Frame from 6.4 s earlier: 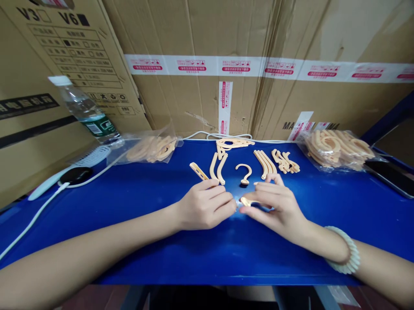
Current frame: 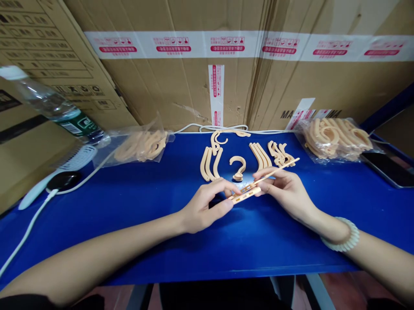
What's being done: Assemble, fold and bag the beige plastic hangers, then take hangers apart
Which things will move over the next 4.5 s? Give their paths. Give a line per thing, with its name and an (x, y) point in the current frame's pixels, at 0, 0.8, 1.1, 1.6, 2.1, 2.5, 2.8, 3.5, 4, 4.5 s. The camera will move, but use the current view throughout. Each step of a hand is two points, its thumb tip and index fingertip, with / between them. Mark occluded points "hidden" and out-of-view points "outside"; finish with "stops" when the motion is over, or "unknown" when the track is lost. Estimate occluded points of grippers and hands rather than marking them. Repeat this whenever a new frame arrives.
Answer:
beige folding hanger: (245, 194) (221, 221) (222, 222) (219, 211) (225, 206) (229, 200) (228, 196) (233, 194) (228, 193) (225, 192)
beige hanger end piece: hidden (268, 190) (275, 202) (322, 128) (291, 155) (285, 155) stops
beige hanger arm: hidden hidden hidden hidden hidden hidden hidden (268, 183) (266, 187) (285, 164)
left hand: (232, 198)/(239, 193) (239, 198)/(239, 211) (240, 198)/(237, 213) (242, 189)/(244, 200) (241, 192)/(241, 186) (234, 182)/(238, 179) (227, 169)/(236, 169) (230, 184)/(230, 189) (230, 179)/(228, 192) (226, 176)/(225, 189)
right hand: (256, 184)/(256, 180) (249, 197)/(243, 201) (254, 199)/(241, 206) (297, 148)/(292, 134) (290, 153)/(285, 151) (271, 175)/(262, 163) (246, 221)/(236, 218) (247, 200)/(253, 204) (249, 205)/(246, 211) (266, 176)/(259, 174)

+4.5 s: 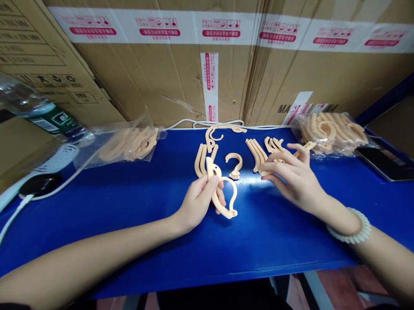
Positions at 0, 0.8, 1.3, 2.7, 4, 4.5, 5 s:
beige folding hanger: (221, 191) (220, 184) (221, 175) (231, 175) (229, 200) (213, 199) (222, 196)
beige hanger arm: (285, 161) (261, 153) (261, 152) (264, 154) stops
beige hanger end piece: hidden hidden hidden (257, 169) (249, 198) (270, 168) (279, 150)
left hand: (222, 174)/(222, 188) (224, 182)/(223, 182) (224, 178)/(227, 173) (221, 180)/(228, 173) (238, 197)/(228, 199) (223, 179)/(225, 186) (220, 178)/(219, 174)
right hand: (264, 174)/(257, 172) (253, 172)/(245, 168) (256, 175)/(246, 162) (257, 176)/(251, 168) (248, 202)/(248, 210) (269, 174)/(262, 169) (286, 149)/(277, 151)

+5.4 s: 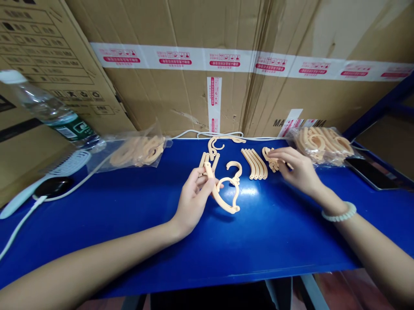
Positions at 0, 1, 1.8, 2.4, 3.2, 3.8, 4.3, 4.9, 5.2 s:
beige folding hanger: (221, 191) (230, 199) (204, 165) (198, 170) (200, 157) stops
beige folding hanger: (215, 145) (215, 145) (215, 145) (215, 145) (216, 146) (225, 141) (229, 124) (238, 142) (277, 166)
beige hanger hook: hidden (257, 191) (259, 183) (237, 173) (237, 175) stops
left hand: (218, 176)/(214, 173) (237, 208)/(236, 207) (214, 187)/(218, 190) (198, 186)/(203, 184) (205, 149)/(215, 148) (214, 144)/(219, 148) (226, 126)/(226, 128) (242, 152)/(240, 154) (268, 188)/(265, 186)
right hand: (279, 165)/(265, 160) (242, 211)/(244, 207) (251, 191)/(250, 186) (235, 181)/(230, 177) (246, 189)/(233, 187) (254, 180)/(244, 179) (265, 167)/(256, 165) (262, 173)/(260, 159) (267, 174)/(263, 158)

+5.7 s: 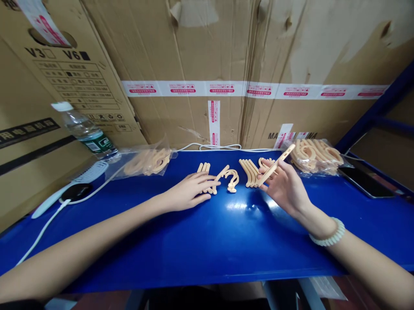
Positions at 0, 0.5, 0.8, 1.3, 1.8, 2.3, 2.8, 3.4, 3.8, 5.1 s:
beige folding hanger: (275, 165) (273, 165) (278, 162) (276, 162) (241, 190) (235, 191) (230, 186) (226, 187) (235, 190) (223, 216)
beige hanger hook: (232, 179) (232, 179) (232, 179) (230, 165) (227, 163) stops
beige hanger hook: (233, 181) (233, 181) (233, 181) (230, 168) (228, 164) stops
left hand: (211, 193)/(221, 183) (212, 188)/(213, 178) (222, 181)/(222, 167) (234, 175)/(235, 171) (238, 196)/(235, 183) (229, 187)/(225, 193) (218, 178)/(217, 181) (215, 179)/(214, 183) (229, 202)/(224, 200) (235, 197)/(236, 207)
right hand: (277, 157)/(267, 160) (275, 157)/(266, 160) (279, 154)/(270, 158) (280, 155)/(267, 156) (248, 185)/(236, 185) (242, 189)/(244, 190) (251, 177)/(256, 180) (250, 180)/(250, 175) (248, 186)/(248, 183) (243, 197)/(239, 199)

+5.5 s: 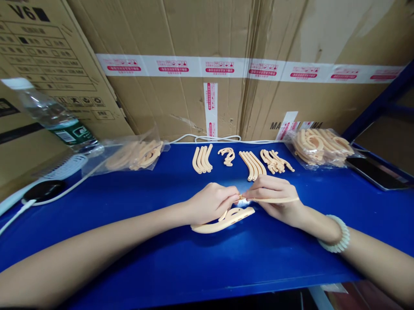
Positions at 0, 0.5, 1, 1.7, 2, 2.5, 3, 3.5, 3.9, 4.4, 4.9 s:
beige folding hanger: (223, 220) (223, 220) (216, 200) (216, 194) (216, 192) (221, 189) (228, 182) (226, 182) (219, 177) stops
beige hanger end piece: (272, 200) (274, 214) (296, 132) (281, 161) stops
beige hanger arm: hidden hidden hidden hidden hidden hidden (263, 173) (264, 176) (273, 166) (255, 164) (253, 165)
left hand: (239, 195)/(235, 207) (239, 196)/(234, 208) (236, 182)/(236, 192) (227, 171)/(234, 178) (230, 169)/(233, 174) (214, 155)/(229, 165) (228, 171)/(226, 183) (226, 169)/(223, 181) (221, 165)/(218, 177) stops
right hand: (254, 196)/(244, 201) (249, 201)/(246, 209) (282, 147)/(275, 136) (286, 157)/(281, 158) (259, 174)/(251, 168) (235, 212)/(230, 212) (242, 191)/(244, 194) (246, 192)/(245, 200) (256, 177)/(248, 176) (249, 177)/(241, 177) (245, 182)/(239, 180)

